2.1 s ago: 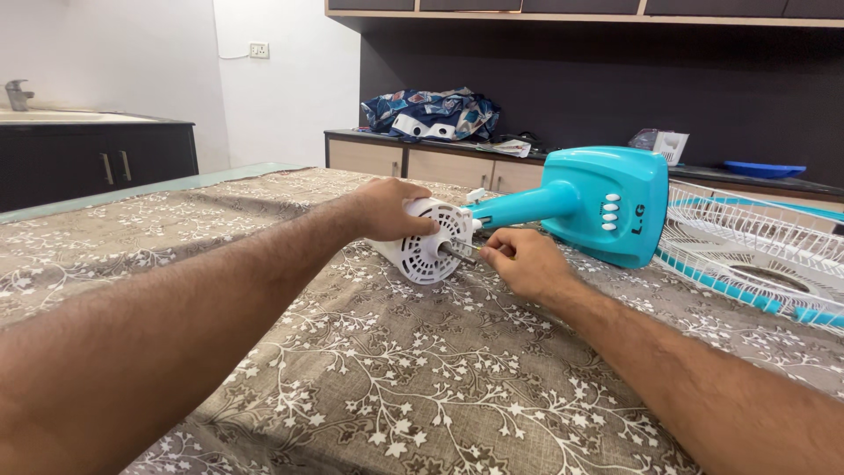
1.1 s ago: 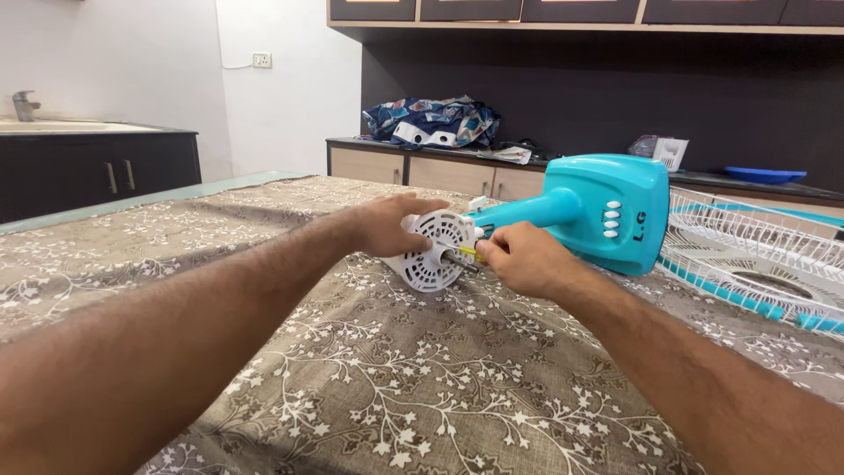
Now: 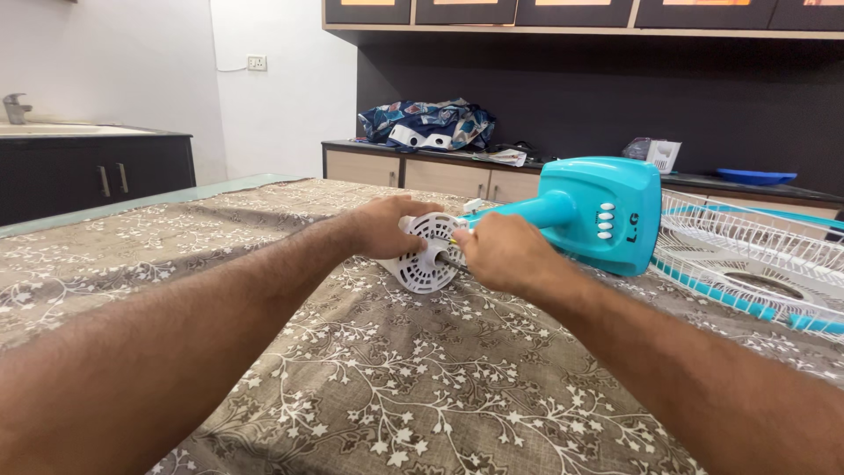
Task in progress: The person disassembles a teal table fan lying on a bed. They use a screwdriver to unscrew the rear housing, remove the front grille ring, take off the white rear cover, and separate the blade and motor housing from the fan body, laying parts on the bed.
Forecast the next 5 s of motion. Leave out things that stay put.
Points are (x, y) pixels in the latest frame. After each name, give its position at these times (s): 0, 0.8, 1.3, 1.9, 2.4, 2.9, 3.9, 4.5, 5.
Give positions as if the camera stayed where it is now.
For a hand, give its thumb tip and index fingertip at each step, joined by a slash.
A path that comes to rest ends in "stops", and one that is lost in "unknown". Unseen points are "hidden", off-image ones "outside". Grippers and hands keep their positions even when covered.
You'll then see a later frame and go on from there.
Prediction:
yellow-handled screwdriver: (456, 241) (457, 240) (457, 239) (466, 238) (478, 228) (476, 221) (443, 272) stops
left hand: (424, 247)/(442, 213) (418, 248)/(439, 207) (417, 249)/(441, 209) (416, 251)/(440, 206) (418, 249)/(440, 206) (420, 256)/(441, 209) (391, 249)/(395, 228) (393, 247)/(390, 235) (393, 246)/(390, 236)
right hand: (455, 234)/(481, 253) (449, 238)/(474, 253) (453, 226)/(480, 247) (462, 244)/(476, 250) (470, 233)/(480, 231) (455, 226)/(488, 239) (436, 276)/(441, 275) (441, 274)/(458, 268) (441, 274)/(459, 270)

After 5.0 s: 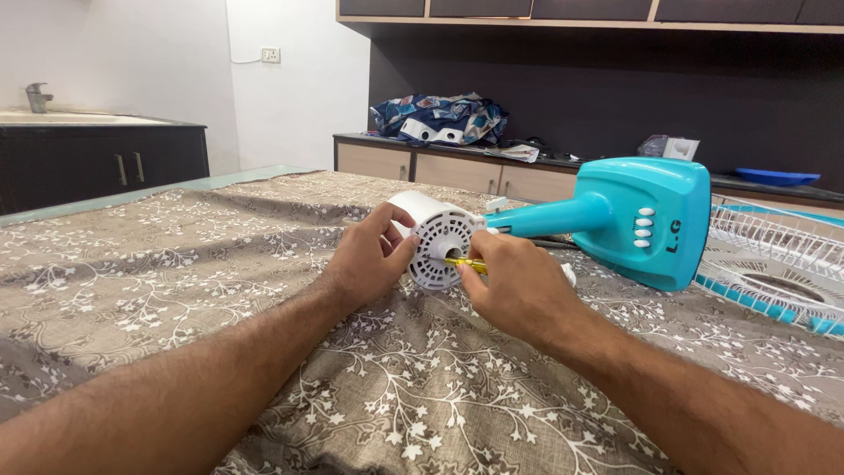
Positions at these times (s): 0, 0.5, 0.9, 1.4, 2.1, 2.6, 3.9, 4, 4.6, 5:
yellow-handled screwdriver: (462, 263) (463, 263) (454, 270) (449, 271) (449, 276) (448, 280) (453, 277) stops
left hand: (412, 240)/(409, 230) (414, 241)/(409, 227) (413, 243)/(409, 227) (412, 243)/(407, 229) (438, 266)/(437, 285) (436, 260)/(440, 270) stops
right hand: (461, 269)/(479, 266) (457, 265)/(475, 260) (453, 281)/(474, 276) (446, 278)/(461, 273) (451, 276)/(455, 269) (459, 282)/(464, 327) (442, 277)/(465, 296) (444, 271)/(463, 302) (442, 270)/(465, 292) (443, 273)/(469, 300)

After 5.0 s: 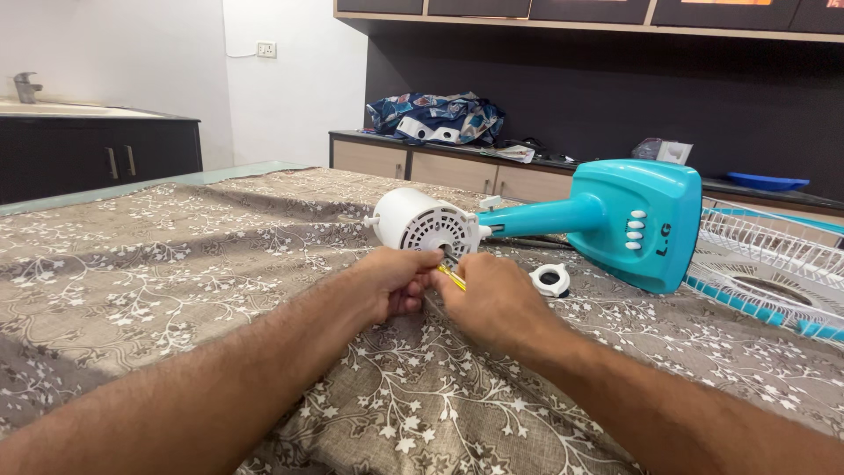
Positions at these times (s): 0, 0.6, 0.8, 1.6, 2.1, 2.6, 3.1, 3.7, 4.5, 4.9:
left hand: (437, 258)/(432, 271) (437, 256)/(436, 270) (437, 252)/(438, 264) (435, 252)/(438, 267) (437, 251)/(436, 269) (436, 255)/(438, 268) (429, 258)/(434, 269) (438, 255)/(442, 268) (429, 250)/(434, 264) (421, 245)/(424, 250)
right hand: (438, 271)/(463, 298) (444, 266)/(454, 302) (438, 268)/(459, 308) (445, 265)/(447, 309) (444, 265)/(454, 309) (441, 265)/(454, 313) (450, 253)/(442, 294) (451, 261)/(449, 301) (449, 268)/(441, 299) (461, 288)/(463, 323)

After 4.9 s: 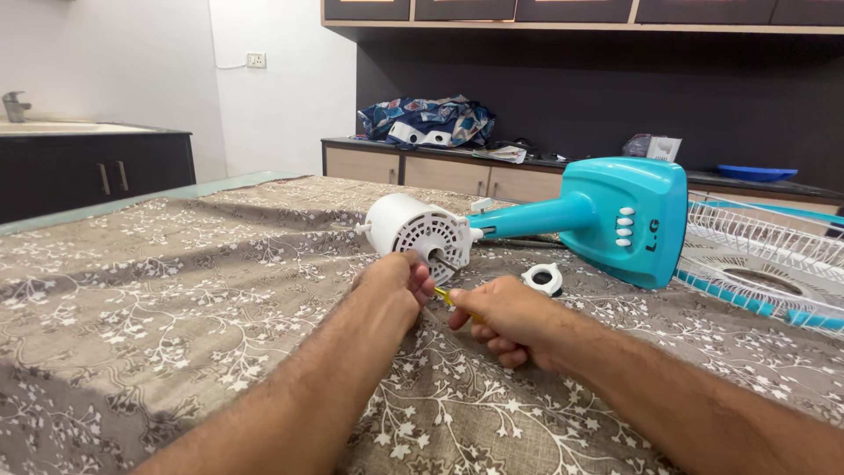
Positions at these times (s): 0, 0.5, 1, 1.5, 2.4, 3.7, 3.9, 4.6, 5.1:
yellow-handled screwdriver: (446, 297) (457, 294) (475, 231) (453, 242) (451, 245) stops
right hand: (455, 294)/(459, 329) (467, 291)/(471, 328) (477, 243)/(485, 261) (450, 259)/(454, 258) (449, 264)/(453, 268) (453, 268)/(446, 268) stops

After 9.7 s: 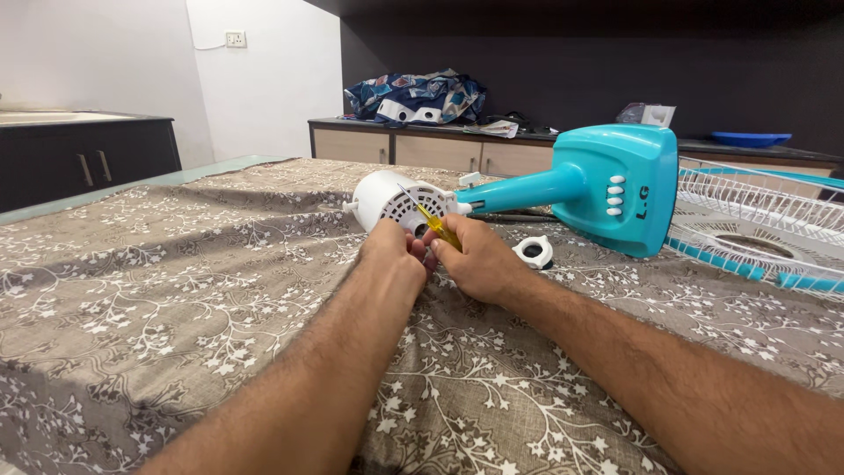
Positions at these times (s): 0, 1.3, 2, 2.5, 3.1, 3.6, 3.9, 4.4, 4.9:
yellow-handled screwdriver: (434, 223) (564, 157) (486, 214) (464, 211) (498, 171) (458, 138) (446, 146) (429, 166) (454, 155)
left hand: (396, 234)/(406, 229) (512, 242)/(509, 243) (418, 210)/(432, 188) (403, 228)/(432, 186) (430, 211)/(429, 190) (439, 215)/(435, 193) (437, 211)/(431, 188) (437, 217)/(412, 175) (430, 224)/(430, 187)
right hand: (436, 244)/(432, 244) (572, 160)/(544, 183) (496, 219)/(491, 223) (474, 213)/(471, 218) (501, 166)/(502, 171) (450, 128)/(455, 122) (436, 140)/(441, 125) (419, 169)/(415, 166) (440, 142)/(451, 127)

